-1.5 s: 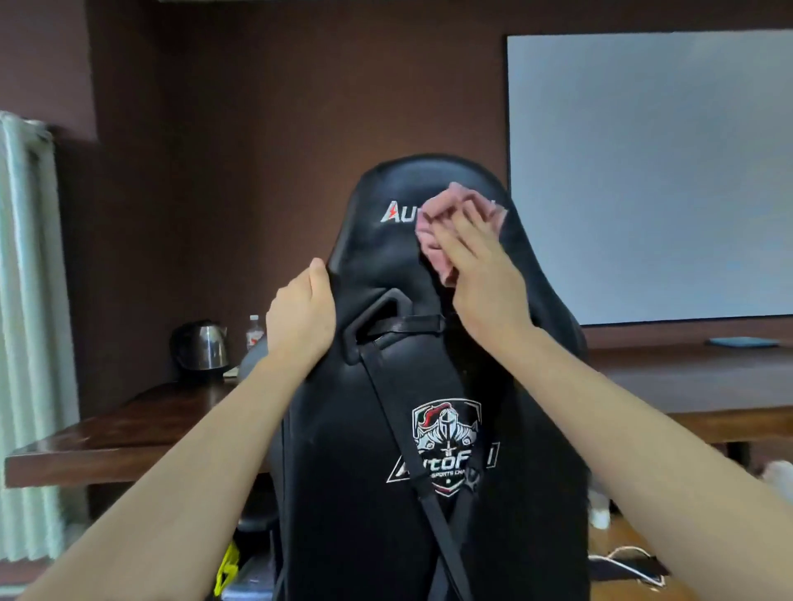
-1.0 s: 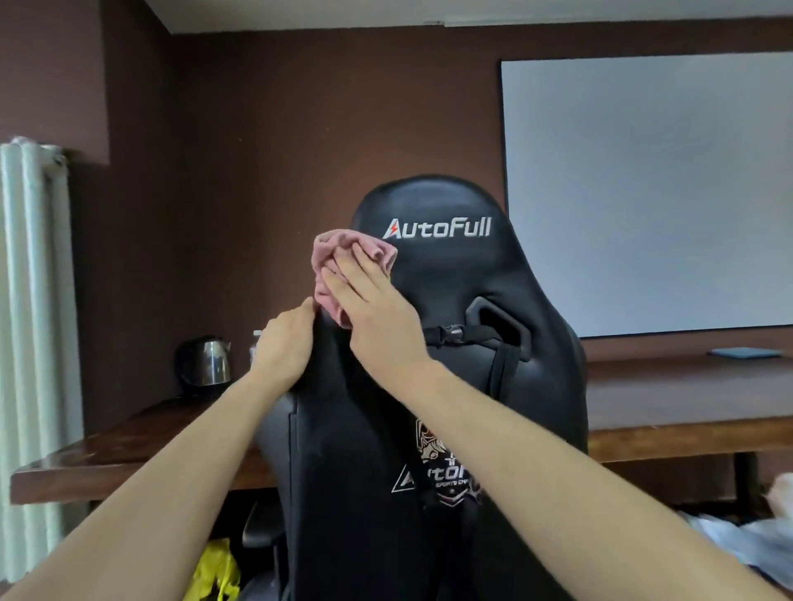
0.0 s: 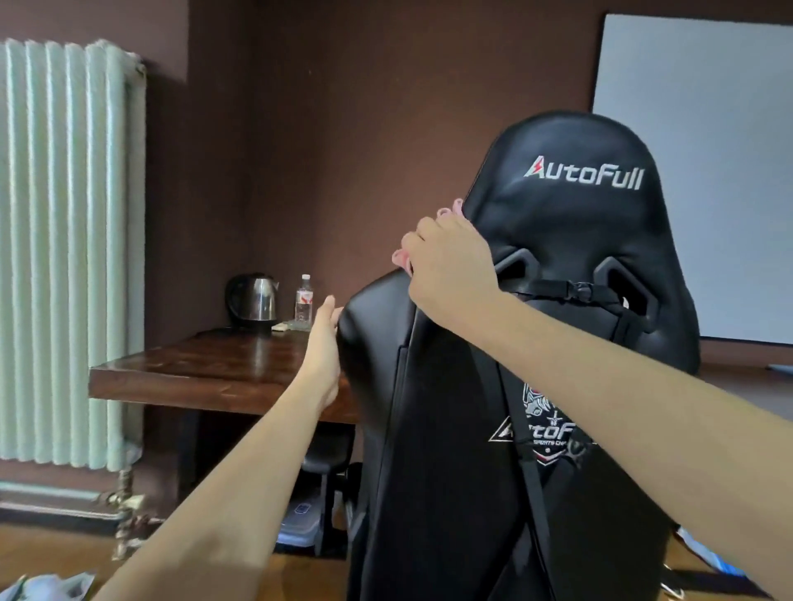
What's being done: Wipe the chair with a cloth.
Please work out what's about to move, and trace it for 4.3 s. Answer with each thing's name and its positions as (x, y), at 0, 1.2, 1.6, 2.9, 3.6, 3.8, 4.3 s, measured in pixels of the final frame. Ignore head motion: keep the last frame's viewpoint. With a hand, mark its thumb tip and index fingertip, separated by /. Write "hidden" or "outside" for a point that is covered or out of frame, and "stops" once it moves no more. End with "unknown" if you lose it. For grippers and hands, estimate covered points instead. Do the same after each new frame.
pink cloth: (424, 235) (395, 274) (351, 454) (366, 426) (413, 471) (417, 432) (429, 322)
left hand: (338, 299)/(369, 307) (316, 379)/(367, 384) (314, 435)/(362, 437) (354, 519)/(363, 488) (382, 393)/(362, 384) (386, 390)/(382, 387) (390, 386)/(364, 378)
right hand: (412, 243)/(422, 252) (418, 312)/(398, 272) (348, 506)/(349, 470) (390, 422)/(369, 405) (445, 494)/(426, 465) unknown

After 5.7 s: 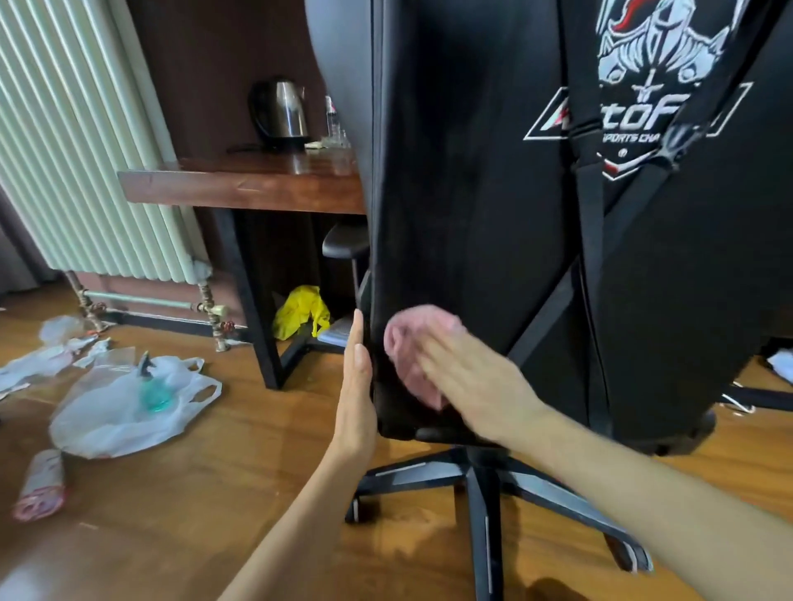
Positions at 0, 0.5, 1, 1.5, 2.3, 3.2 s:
pink cloth: (416, 347) (389, 408) (523, 40) (478, 141) outside outside
left hand: (362, 345)/(359, 315) (352, 345)/(357, 317) (403, 296)/(372, 260) (413, 136)/(360, 96) (617, 21)/outside (562, 70)/(571, 106)
right hand: (440, 371)/(424, 332) (411, 443)/(381, 414) (539, 102)/(540, 27) (513, 205)/(486, 150) outside outside

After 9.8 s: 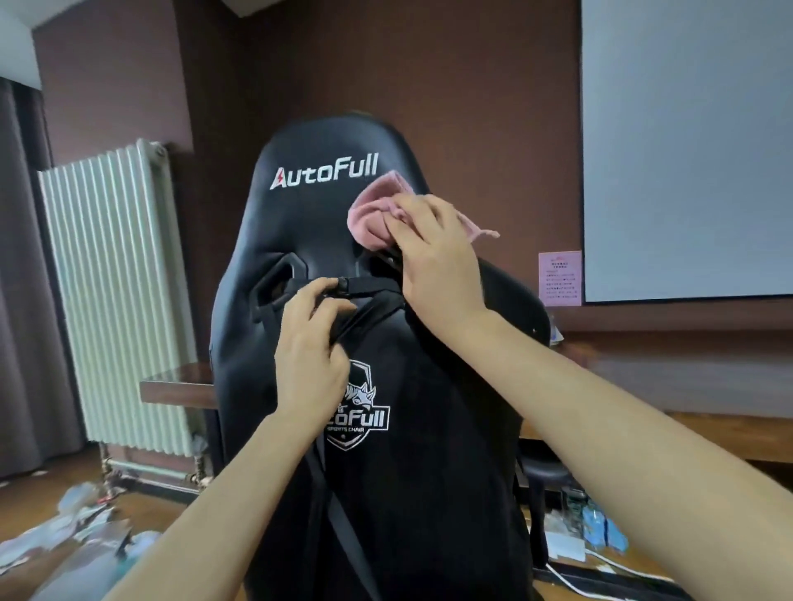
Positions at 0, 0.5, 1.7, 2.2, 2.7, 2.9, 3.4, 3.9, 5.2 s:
pink cloth: (384, 211) (348, 150) (435, 317) (468, 392) (538, 331) (547, 357) (564, 358) (504, 398) hidden
left hand: (320, 354)/(349, 310) (328, 366)/(351, 291) (377, 352)/(381, 283) (451, 260)/(473, 245) (486, 249)/(477, 262) (479, 266)/(477, 264) (468, 266)/(483, 260) (457, 308)/(467, 265) (451, 399)/(448, 346)
right hand: (418, 244)/(402, 220) (393, 178)/(362, 151) (478, 336)/(437, 316) (488, 421)/(467, 388) (535, 364)/(538, 327) (538, 384)/(524, 344) (555, 384)/(550, 356) (512, 428)/(496, 401) unknown

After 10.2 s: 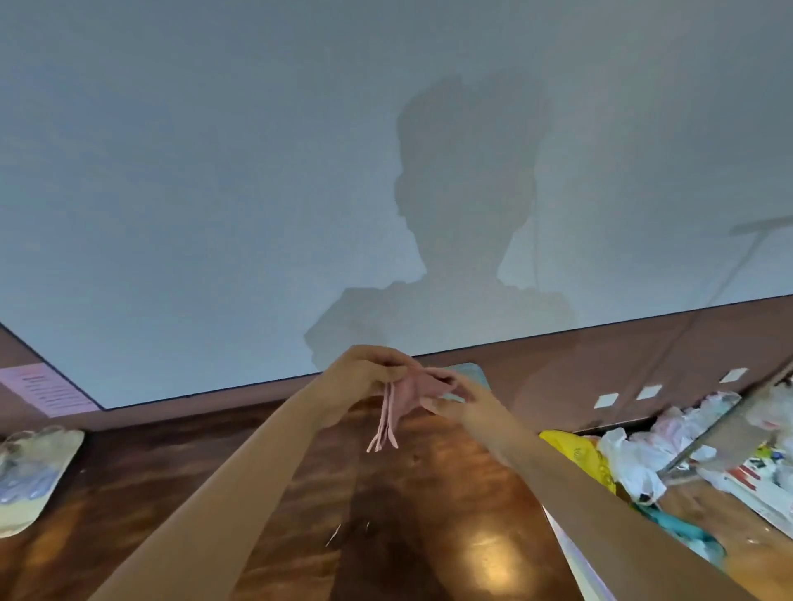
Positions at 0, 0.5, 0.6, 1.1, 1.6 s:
pink cloth: (406, 397) (459, 407) (465, 399) (469, 379) (451, 380)
left hand: (403, 375)/(418, 373) (455, 374)/(457, 377) (450, 372)/(455, 373) (445, 381)/(452, 375) (451, 410)/(453, 393)
right hand: (418, 397)/(420, 369) (449, 384)/(443, 384) (470, 396)/(465, 393) (484, 368)/(485, 373) (466, 405)/(453, 389)

